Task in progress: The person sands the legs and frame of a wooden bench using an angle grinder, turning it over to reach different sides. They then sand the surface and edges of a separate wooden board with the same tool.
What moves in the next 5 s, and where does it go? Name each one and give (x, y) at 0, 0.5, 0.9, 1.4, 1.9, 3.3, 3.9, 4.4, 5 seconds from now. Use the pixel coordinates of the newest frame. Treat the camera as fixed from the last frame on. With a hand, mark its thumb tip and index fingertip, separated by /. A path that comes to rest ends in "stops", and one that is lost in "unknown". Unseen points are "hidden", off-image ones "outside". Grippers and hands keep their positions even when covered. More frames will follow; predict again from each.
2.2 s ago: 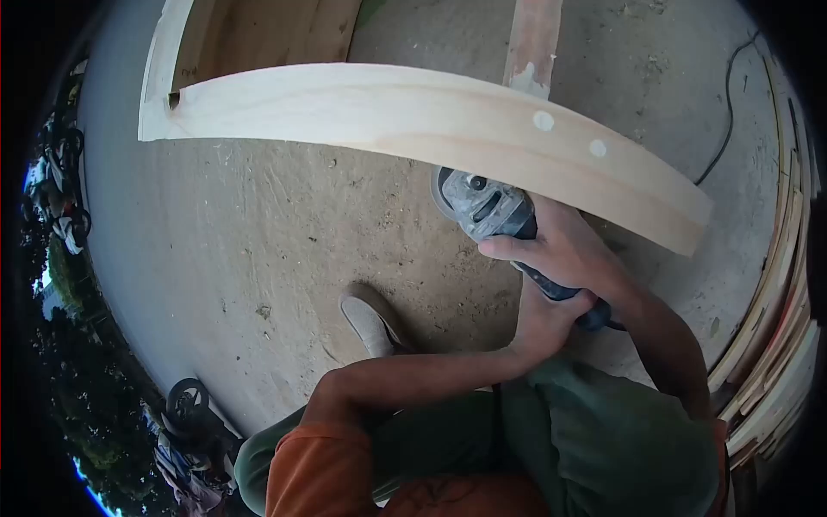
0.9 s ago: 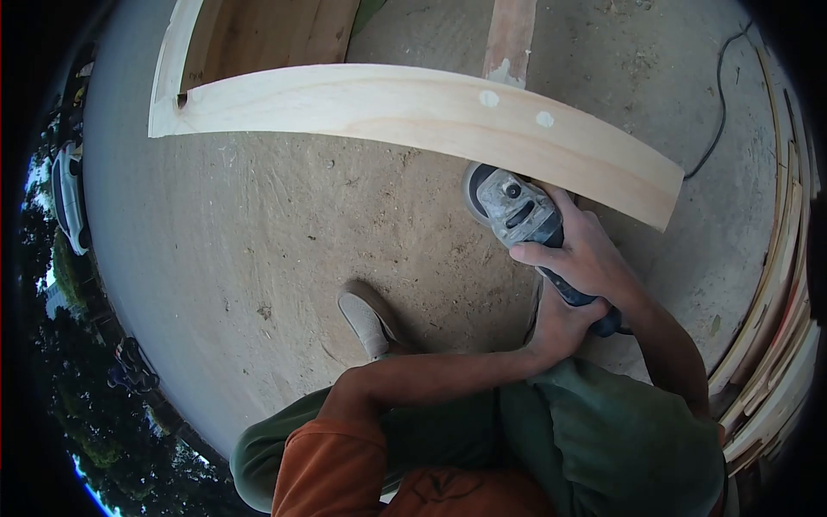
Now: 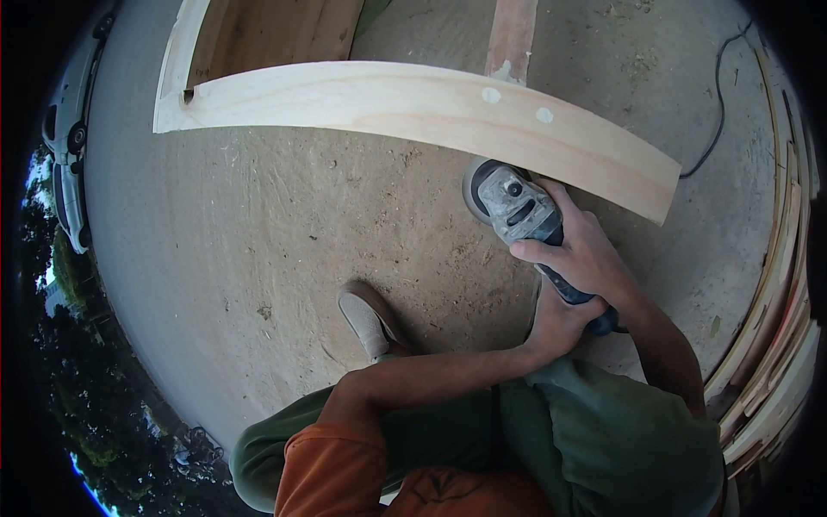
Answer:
blue and gray angle grinder: (532, 225) (609, 249) (635, 258) (684, 253) (725, 291) (773, 259) hidden hidden hidden
left hand: (602, 299)/(578, 258) (646, 342)/(630, 291) (500, 276)/(497, 225) (509, 209)/(481, 143) (610, 298)/(610, 263) (713, 360)/(714, 281) unknown
right hand: (518, 251)/(538, 180) (595, 269)/(614, 210) (626, 271)/(637, 217) (698, 239)/(688, 219) (768, 260)/(736, 253) (788, 274)/(760, 244) unknown

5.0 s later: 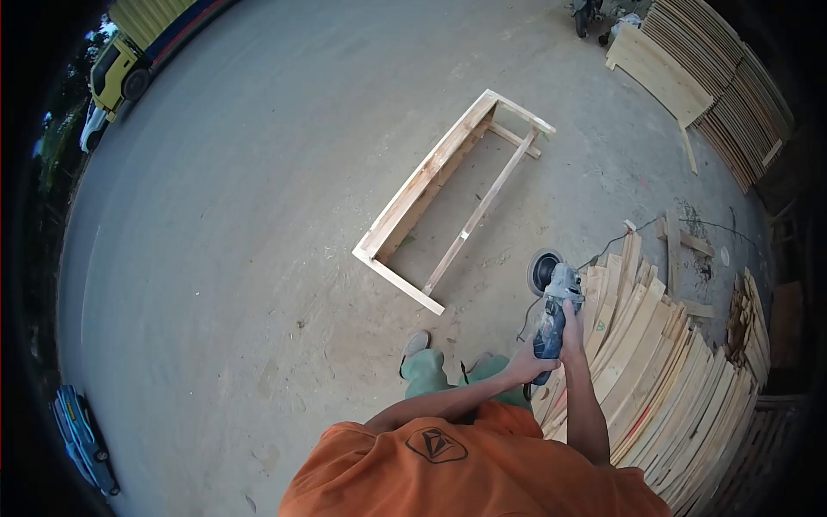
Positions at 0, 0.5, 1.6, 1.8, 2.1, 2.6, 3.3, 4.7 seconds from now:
blue and gray angle grinder: (556, 306) (498, 330) (434, 344) (432, 342) (445, 340) (459, 341) (460, 340) (452, 345)
left hand: (563, 363)/(554, 340) (510, 365)/(489, 360) (424, 375)/(417, 361) (422, 372)/(415, 359) (433, 372)/(431, 358) (448, 372)/(445, 360) (450, 366)/(442, 349) (445, 369)/(438, 354)
right hand: (565, 297)/(560, 292) (501, 324)/(505, 326) (445, 339)/(430, 341) (447, 335)/(431, 338) (458, 332)/(446, 334) (471, 334)/(461, 336) (473, 336)/(461, 336) (457, 341)/(453, 342)

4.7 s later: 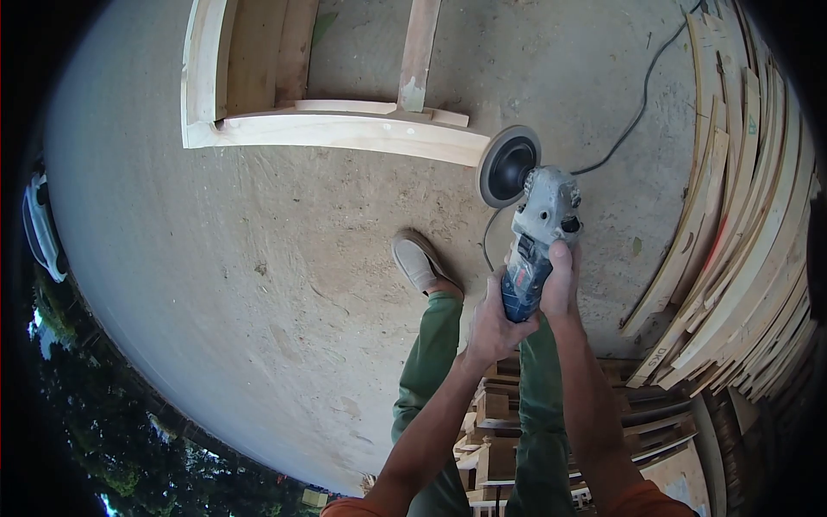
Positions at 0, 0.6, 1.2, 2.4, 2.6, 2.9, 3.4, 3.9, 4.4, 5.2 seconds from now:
blue and gray angle grinder: (538, 237) (545, 236) (540, 230) (739, 368) (770, 377) (712, 274) (536, 196) (500, 181) (499, 182) (510, 185)
wooden bench: (297, 78) (297, 78) (297, 78) (297, 78) (297, 78) (297, 78) (314, 41) (296, 61) (294, 66) (293, 71)
left hand: (538, 312)/(506, 266) (542, 317)/(511, 272) (541, 310)/(507, 263) (693, 475)/(683, 424) (715, 481)/(714, 434) (650, 322)/(601, 271) (383, 132)/(407, 126) (342, 122)/(371, 123) (339, 119)/(366, 128) (324, 115)/(357, 123)
right hand: (557, 239)/(535, 221) (565, 238)/(548, 218) (548, 235)/(544, 209) (744, 380)/(738, 349) (780, 381)/(770, 347) (710, 281)/(705, 250) (525, 198)/(532, 183) (487, 185)/(496, 169) (481, 190)/(493, 168) (494, 197)/(510, 174)

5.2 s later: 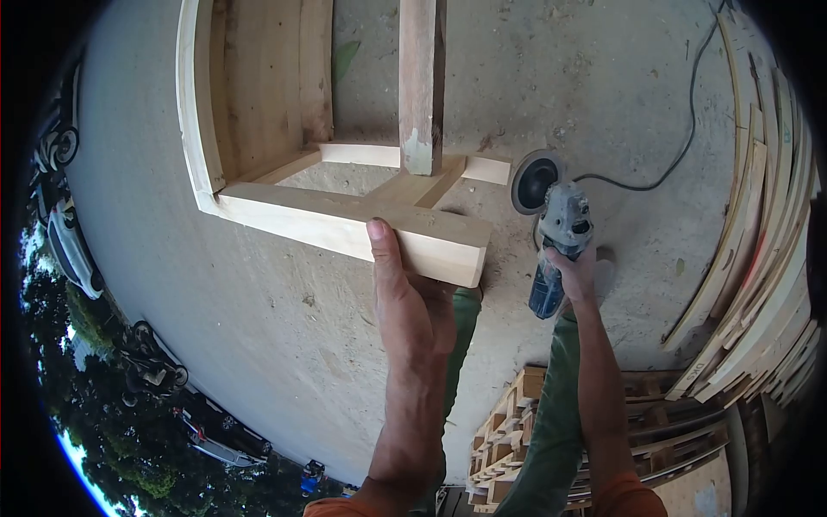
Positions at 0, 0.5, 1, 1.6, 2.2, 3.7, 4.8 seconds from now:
blue and gray angle grinder: (561, 234) (558, 227) (564, 223) (566, 232) (632, 278) hidden hidden
wooden bench: (317, 127) (316, 126) (318, 128) (317, 130) (296, 97) outside outside
left hand: (368, 224)/(402, 205) (361, 227)/(398, 206) (354, 229)/(393, 207) (355, 226)/(396, 205) (393, 213)/(432, 197) unknown
right hand: (545, 249)/(559, 221) (544, 238)/(555, 214) (551, 236)/(561, 210) (554, 242)/(562, 219) (622, 292)/(635, 256) unknown

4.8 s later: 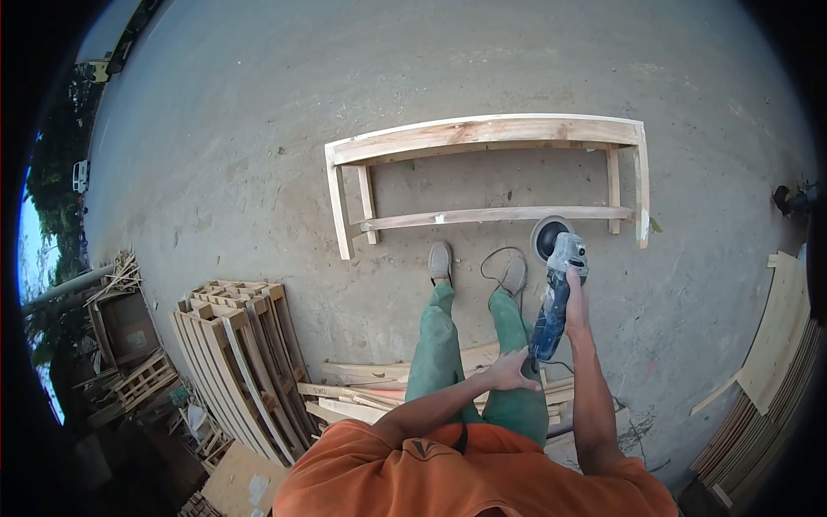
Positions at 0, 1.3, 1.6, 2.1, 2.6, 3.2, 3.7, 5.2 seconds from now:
blue and gray angle grinder: (560, 280) (416, 239) (382, 234) (375, 240) (372, 236) (376, 239) (376, 242) (399, 240)
left hand: (539, 387)/(534, 347) (429, 279)/(421, 271) (397, 266)/(388, 260) (392, 267)/(384, 263) (389, 263)/(381, 260) (390, 268)/(383, 263) (392, 269)/(386, 266) (418, 265)/(409, 262)
right hand: (570, 269)/(555, 271) (406, 236)/(414, 232) (371, 234)/(385, 229) (363, 241)/(378, 233) (359, 237)/(374, 229) (363, 240)/(380, 233) (363, 244)/(380, 235) (387, 242)/(406, 232)

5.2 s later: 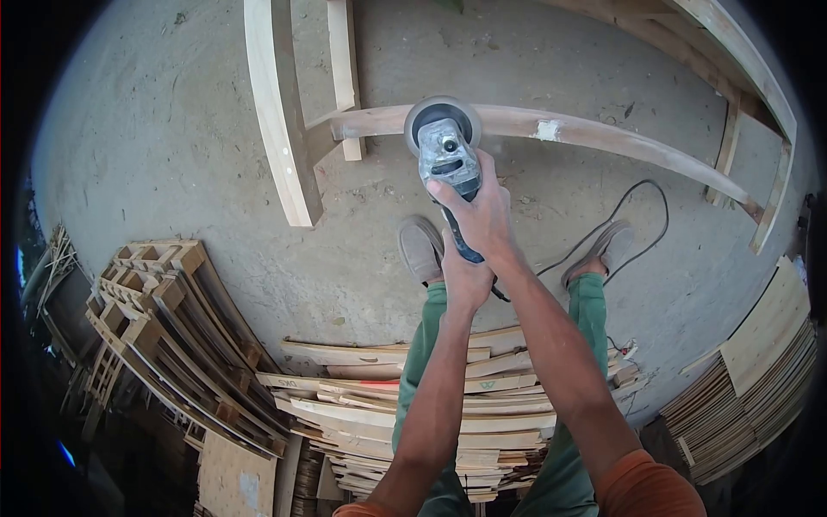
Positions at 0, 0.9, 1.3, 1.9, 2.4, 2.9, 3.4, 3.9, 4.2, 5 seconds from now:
blue and gray angle grinder: (452, 172) (587, 189) (574, 187) (602, 188) (613, 179) (611, 182) (675, 207) (690, 201) (688, 206) (711, 205)
left hand: (500, 241)/(468, 225) (594, 261)/(567, 238) (594, 256)/(562, 237) (615, 259)/(586, 237) (623, 252)/(594, 229) (634, 252)/(608, 231) (672, 269)/(650, 245) (690, 258)/(670, 236) (692, 263)/(673, 242) (708, 258)/(691, 235)
right hand: (431, 184)/(469, 151) (585, 190)/(598, 172) (571, 195)/(586, 172) (606, 192)/(612, 174) (623, 185)/(623, 168) (619, 195)/(621, 175) (685, 211)/(681, 199) (704, 210)/(695, 194) (700, 216)/(693, 198) (726, 213)/(715, 198)

